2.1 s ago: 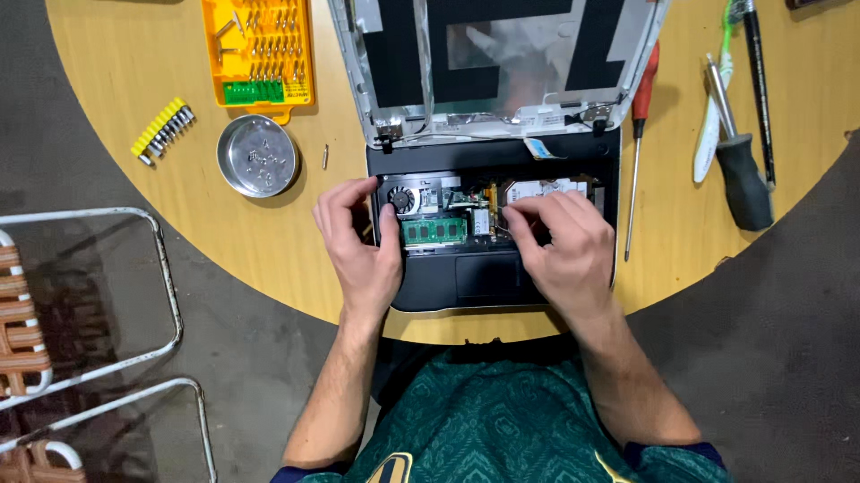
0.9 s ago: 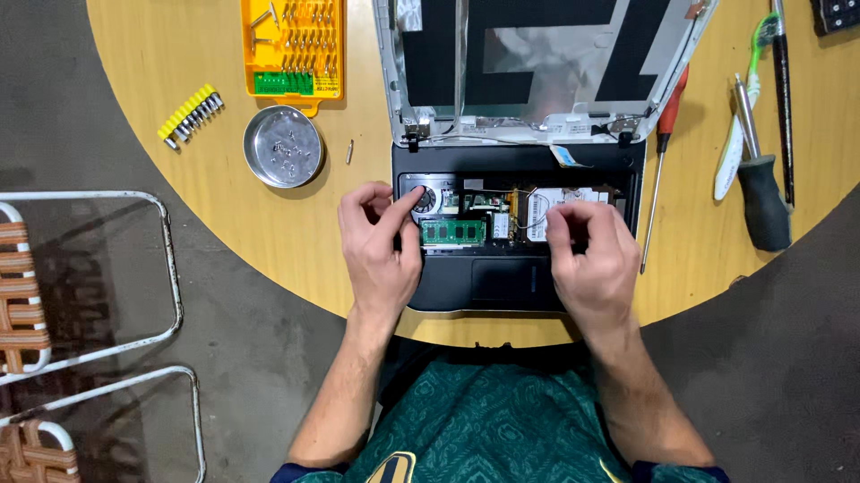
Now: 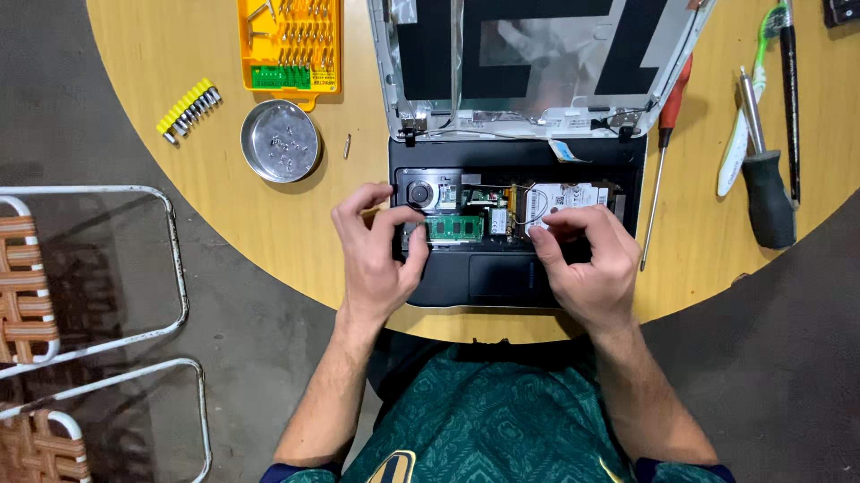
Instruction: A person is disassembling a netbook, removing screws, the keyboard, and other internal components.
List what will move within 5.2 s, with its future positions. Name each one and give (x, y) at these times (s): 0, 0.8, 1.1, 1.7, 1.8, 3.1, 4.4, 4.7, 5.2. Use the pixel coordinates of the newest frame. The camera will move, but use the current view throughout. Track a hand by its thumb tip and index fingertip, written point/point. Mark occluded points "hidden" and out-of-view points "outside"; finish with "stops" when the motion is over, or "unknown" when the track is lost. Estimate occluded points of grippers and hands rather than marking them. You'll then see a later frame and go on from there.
left hand: (419, 225)/(419, 216) (408, 225)/(431, 220) (411, 226)/(441, 228) (413, 229)/(437, 224) (413, 228)/(437, 224) (509, 220)/(512, 220) (552, 206)/(531, 203) (555, 178)/(536, 164) (501, 200)/(512, 195)
right hand: (534, 224)/(549, 220) (588, 219)/(601, 205) (596, 206)/(620, 197) (634, 200)/(633, 213) (634, 199)/(633, 213) (591, 257)/(579, 240) (577, 257)/(575, 236) (584, 255)/(580, 234) (512, 232)/(523, 189)

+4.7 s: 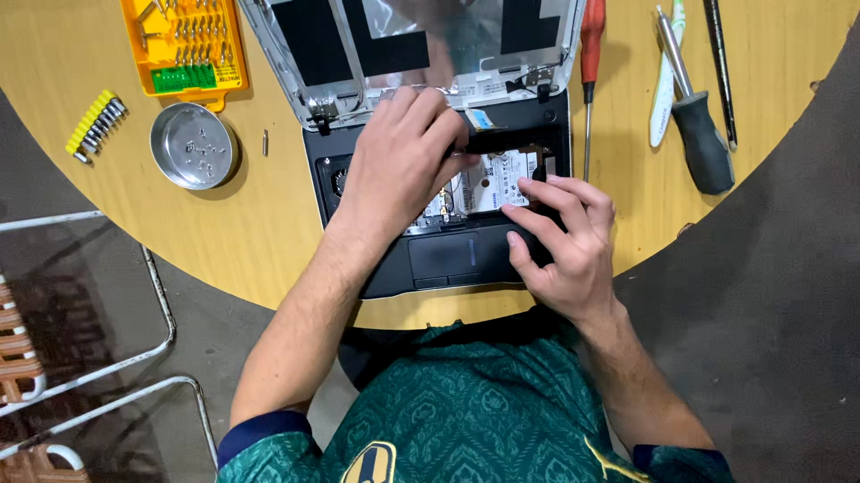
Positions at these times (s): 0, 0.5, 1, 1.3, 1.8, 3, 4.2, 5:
red-handled screwdriver: (589, 94) (589, 94) (589, 94) (589, 94) (589, 94) (736, 144) (617, 201) (623, 205)
left hand: (476, 153)/(450, 141) (419, 183)/(431, 176) (392, 188)/(416, 168) (396, 181)/(416, 163) (384, 181)/(418, 160) (390, 180)/(404, 173) (619, 255)/(655, 141) (628, 233)/(660, 205)
right hand: (512, 228)/(506, 208) (438, 214)/(440, 168) (502, 195)/(503, 156) (670, 135)/(722, 110) (689, 124)/(733, 99) (642, 198)/(629, 200) (582, 236)/(559, 205) (583, 209)/(603, 187)

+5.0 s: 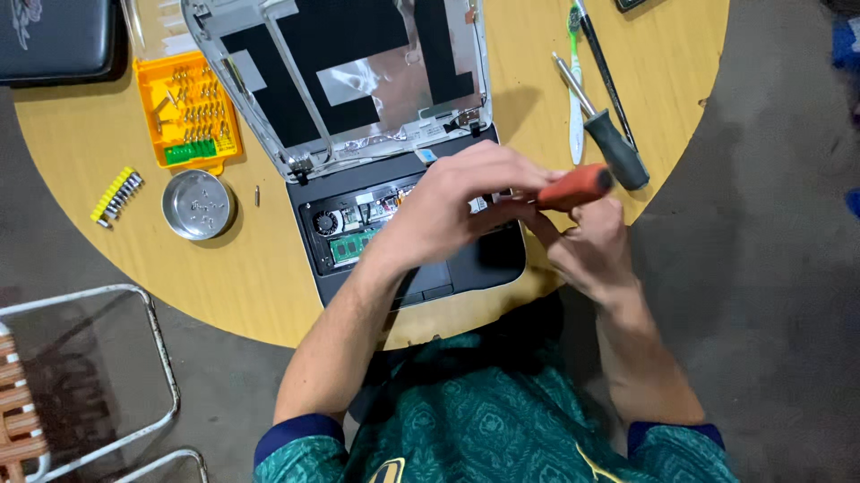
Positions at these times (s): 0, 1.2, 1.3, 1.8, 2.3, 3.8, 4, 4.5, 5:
red-handled screwdriver: (542, 199) (556, 192) (553, 193) (537, 187) (520, 192) (666, 182) (682, 166) (614, 123) (599, 121)
left hand: (539, 216)/(554, 189) (539, 212)/(554, 211) (534, 212)/(556, 215) (525, 211)/(538, 217) (533, 223)/(518, 205) (455, 166)/(466, 134) (347, 174)/(352, 173) (412, 266)/(409, 264) (412, 265)/(410, 262)
right hand: (522, 211)/(535, 192) (515, 211)/(530, 180) (511, 207)/(528, 178) (504, 216)/(522, 193) (503, 196)/(510, 211) (540, 197)/(552, 190) (557, 177)/(565, 170) (517, 135)/(504, 148) (506, 132)/(497, 141)

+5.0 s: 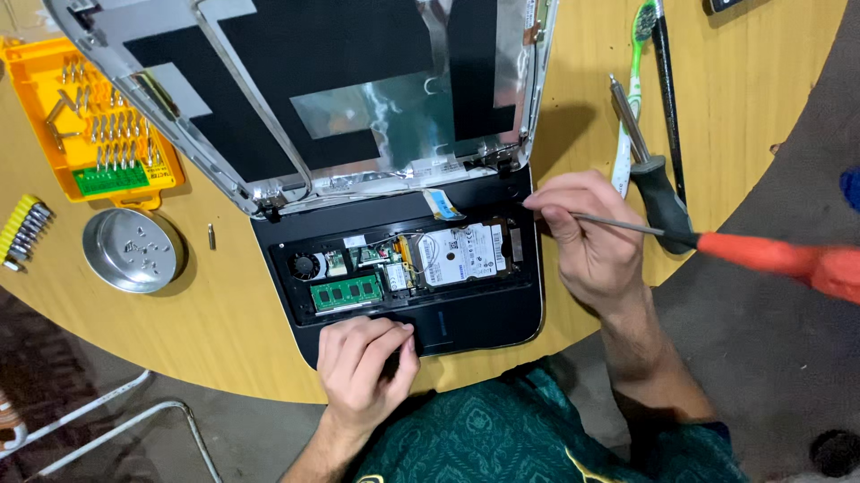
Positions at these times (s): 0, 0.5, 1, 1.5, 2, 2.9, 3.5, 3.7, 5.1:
red-handled screwdriver: (691, 239) (617, 245) (591, 192) (599, 207) (566, 202) (588, 200) (575, 191) (576, 185) (774, 182)
left hand: (409, 333)/(408, 331) (407, 334)/(405, 335) (583, 304)/(605, 217) (654, 309)/(626, 267) (556, 245)/(572, 244) (573, 256)/(565, 240) (572, 254)/(562, 237) (580, 253)/(566, 236) (496, 275)/(500, 248)
right hand: (550, 205)/(532, 203) (521, 212)/(518, 211) (529, 220)/(510, 216) (537, 203)/(523, 205) (522, 223)/(554, 189) (509, 211)/(536, 178) (520, 212)/(545, 175) (536, 194)/(562, 176) (562, 219)/(597, 197)

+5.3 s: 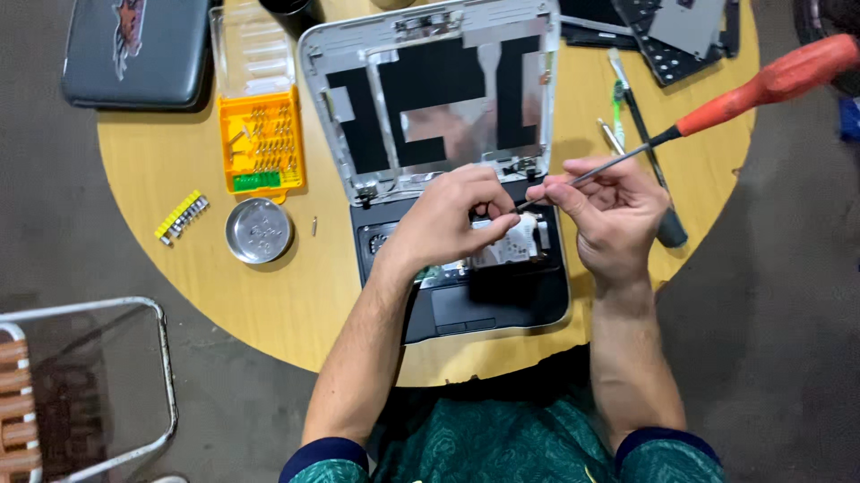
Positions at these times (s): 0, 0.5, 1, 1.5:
red-handled screwdriver: (672, 133) (596, 173) (667, 195) (668, 231)
left hand: (512, 220)/(510, 220) (243, 233)/(241, 225) (303, 223)/(306, 209) (562, 194)/(569, 185)
right hand: (546, 185)/(569, 164) (532, 195)/(551, 192) (570, 210)/(573, 211) (589, 239)/(587, 232)

